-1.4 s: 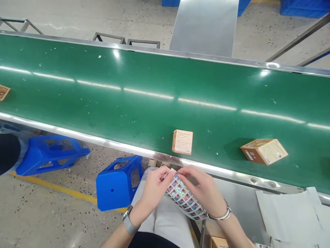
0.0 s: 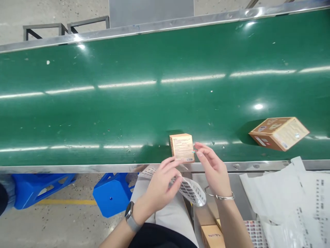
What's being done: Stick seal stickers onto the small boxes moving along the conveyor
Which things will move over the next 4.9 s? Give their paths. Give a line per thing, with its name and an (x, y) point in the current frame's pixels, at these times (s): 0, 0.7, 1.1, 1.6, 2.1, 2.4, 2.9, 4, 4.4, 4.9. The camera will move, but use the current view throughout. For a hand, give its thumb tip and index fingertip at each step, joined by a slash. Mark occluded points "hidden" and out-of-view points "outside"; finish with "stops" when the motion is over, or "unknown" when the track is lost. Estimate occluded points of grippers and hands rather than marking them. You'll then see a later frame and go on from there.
sheet of holographic seal stickers: (187, 188) (167, 179) (185, 179) (200, 247) outside outside (190, 241) outside outside outside
small tan and brown box: (233, 231) (233, 231) (233, 231) (233, 231) (233, 231) (233, 231) (234, 223) (225, 186) (226, 121) (312, 131)
left hand: (181, 177)/(182, 184) (194, 180)/(196, 186) (197, 174)/(196, 180) (198, 231)/(194, 227) outside outside (224, 247)/outside outside outside outside
right hand: (198, 153)/(195, 155) (205, 146)/(203, 148) (232, 140)/(234, 143) (200, 236)/(197, 226) outside outside (243, 223)/(237, 216) (232, 200)/(220, 177) (214, 150)/(214, 132) outside

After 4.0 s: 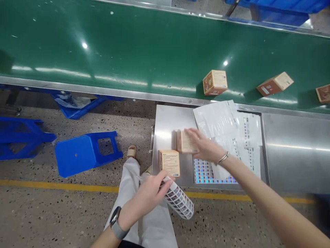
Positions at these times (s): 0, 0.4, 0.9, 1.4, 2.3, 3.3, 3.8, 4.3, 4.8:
sheet of holographic seal stickers: (178, 199) (174, 185) (169, 186) (170, 192) (163, 203) (160, 199) (140, 193) outside outside
small tan and brown box: (187, 141) (186, 76) (237, 77) stops
small tan and brown box: (169, 163) (169, 163) (169, 163) (169, 163) (170, 165) (173, 165) (170, 159) (153, 73) (163, 72)
left hand: (171, 180)/(172, 186) (159, 168)/(160, 178) (166, 179)/(169, 177) (166, 182)/(170, 186) (164, 202)/(162, 207) (163, 196)/(163, 205) (134, 180)/(137, 183) outside outside
right hand: (190, 152)/(182, 129) (175, 95)/(177, 83) (167, 179)/(165, 181) (173, 181)/(169, 186) (180, 164)/(179, 168) (179, 161)/(185, 162) (175, 165)/(165, 144) (101, 77)/(112, 73) outside

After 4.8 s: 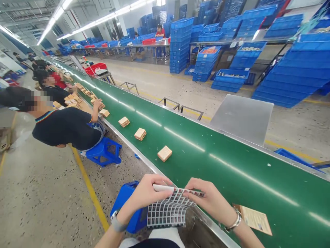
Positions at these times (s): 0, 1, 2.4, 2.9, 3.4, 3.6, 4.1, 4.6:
sheet of holographic seal stickers: (169, 205) (186, 201) (162, 180) (169, 182) (168, 183) (166, 183) (166, 182) (159, 174)
small tan and brown box: (164, 154) (164, 154) (164, 154) (171, 160) (168, 156) (168, 156) (168, 156) (162, 154)
left hand: (171, 194)/(173, 190) (191, 192)/(189, 197) (164, 171)/(163, 173) (165, 179)/(164, 178) (165, 180)/(162, 178) (165, 180)/(162, 179) (164, 179)/(161, 178) (157, 170)/(156, 171)
right hand: (182, 192)/(185, 199) (199, 194)/(197, 201) (184, 170)/(191, 165) (177, 160)/(178, 162) (175, 158)/(176, 165) (174, 158)/(175, 164) (175, 159)/(176, 164) (176, 158)/(177, 161)

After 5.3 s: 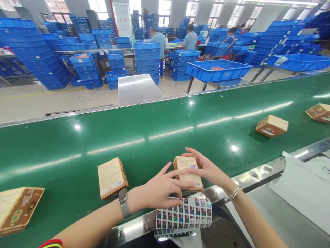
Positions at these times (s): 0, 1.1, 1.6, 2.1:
sheet of holographic seal stickers: (183, 215) (206, 205) (219, 204) (220, 200)
small tan and brown box: (188, 172) (206, 162) (211, 158) (211, 155)
left hand: (182, 206)/(178, 209) (201, 190)/(197, 193) (212, 180)/(208, 181) (215, 176)/(210, 176)
right hand: (185, 169)/(184, 150) (229, 168)/(221, 164) (216, 181)/(215, 144) (216, 171)/(216, 138)

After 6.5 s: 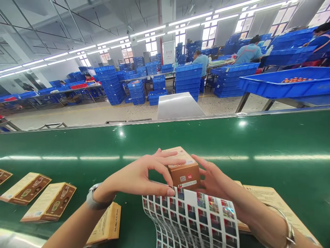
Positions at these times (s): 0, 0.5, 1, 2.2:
sheet of holographic seal stickers: (191, 220) (207, 223) (219, 230) (237, 238)
small tan and brown box: (181, 167) (183, 162) (189, 160) (183, 157)
left hand: (175, 196)/(173, 197) (193, 198)/(187, 201) (202, 206)/(197, 208) (201, 211)/(195, 214)
right hand: (195, 156)/(186, 154) (189, 161)/(173, 153) (196, 163)/(175, 149) (192, 163)/(171, 146)

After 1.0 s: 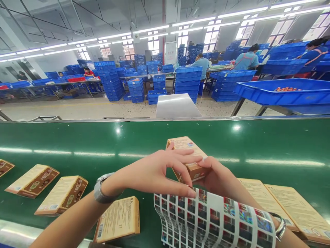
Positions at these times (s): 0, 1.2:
sheet of holographic seal stickers: (214, 220) (231, 224)

